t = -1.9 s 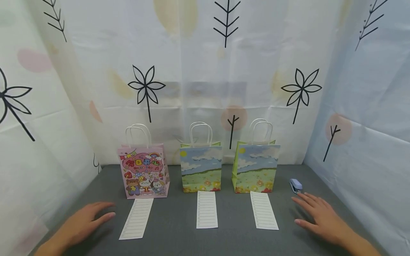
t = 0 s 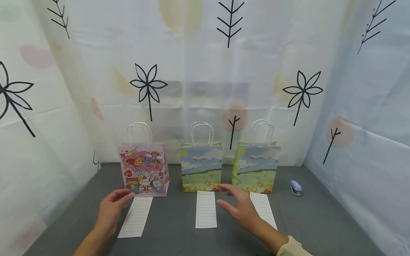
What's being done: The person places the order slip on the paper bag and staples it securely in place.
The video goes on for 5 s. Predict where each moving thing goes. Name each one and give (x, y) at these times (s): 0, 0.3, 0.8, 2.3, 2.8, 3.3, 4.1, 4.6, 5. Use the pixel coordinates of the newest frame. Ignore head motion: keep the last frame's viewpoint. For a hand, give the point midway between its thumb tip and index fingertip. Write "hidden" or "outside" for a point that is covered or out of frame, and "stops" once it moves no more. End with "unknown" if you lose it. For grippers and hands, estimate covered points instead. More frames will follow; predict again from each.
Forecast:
white lined order slip: (136, 217) (136, 217) (137, 217) (134, 220) (134, 220) (133, 221) (138, 195) (137, 182) (136, 176)
left hand: (129, 193) (130, 195) (133, 201) (133, 205) (135, 203) (137, 203) (129, 179) (129, 169) (129, 165)
right hand: (217, 195) (205, 192) (190, 185) (169, 166) (163, 156) (161, 148) (155, 153) (155, 158) (156, 158)

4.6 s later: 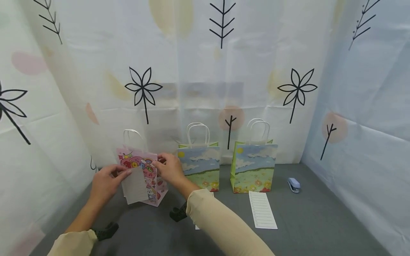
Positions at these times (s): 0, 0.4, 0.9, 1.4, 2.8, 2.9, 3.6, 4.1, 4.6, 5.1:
pink cartoon paper bag: (141, 177) (140, 178) (140, 179) (140, 180) (141, 184) stops
white lined order slip: (135, 185) (133, 180) (133, 177) (134, 176) (139, 178) stops
left hand: (126, 172) (126, 169) (123, 166) (125, 163) stops

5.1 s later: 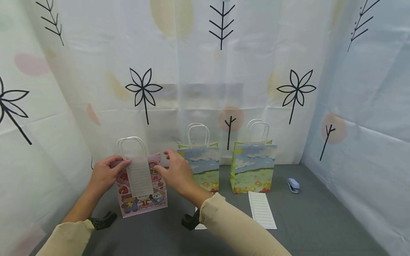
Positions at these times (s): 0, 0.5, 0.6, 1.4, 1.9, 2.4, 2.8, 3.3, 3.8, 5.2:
right hand: (157, 160) (175, 170) (181, 171) (215, 182) (241, 186) (263, 189) (280, 187) (290, 184) (294, 185) (290, 189)

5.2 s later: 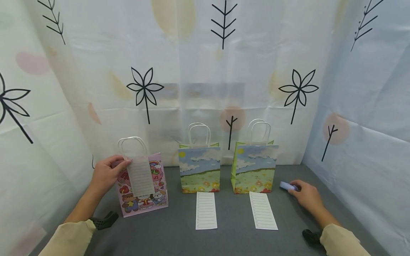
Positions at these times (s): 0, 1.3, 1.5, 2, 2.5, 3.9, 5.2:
small lavender stapler: (289, 187) (285, 188) (284, 188) (281, 188) (269, 185) (223, 180) (182, 167)
right hand: (291, 189) (288, 192) (286, 192) (282, 193) (270, 188) (221, 186) (179, 173)

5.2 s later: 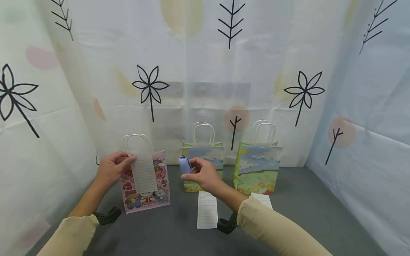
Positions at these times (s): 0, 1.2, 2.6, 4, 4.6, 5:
small lavender stapler: (186, 166) (154, 155) (141, 156) stops
right hand: (182, 171) (150, 159) (139, 160) (141, 164) (141, 163) (140, 160)

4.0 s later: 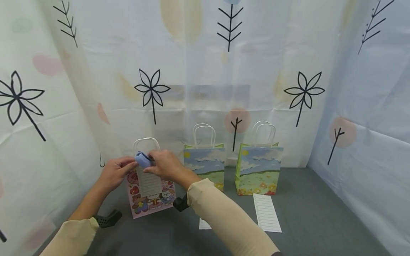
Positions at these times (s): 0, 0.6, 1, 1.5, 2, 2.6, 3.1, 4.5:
pink cartoon paper bag: (151, 186) (151, 184) (151, 183) (150, 181) (149, 177) stops
white lined order slip: (150, 178) (150, 177) (150, 175) (148, 174) (147, 169) stops
small lavender stapler: (143, 160) (144, 160) (143, 159) (155, 167) (169, 173) (192, 177) (219, 186) (282, 194)
left hand: (136, 163) (136, 162) (136, 160) (137, 157) (135, 153) (135, 151) (130, 148) (127, 157)
right hand: (144, 166) (143, 164) (142, 161) (152, 169) (166, 177) (190, 180) (219, 189) (282, 199)

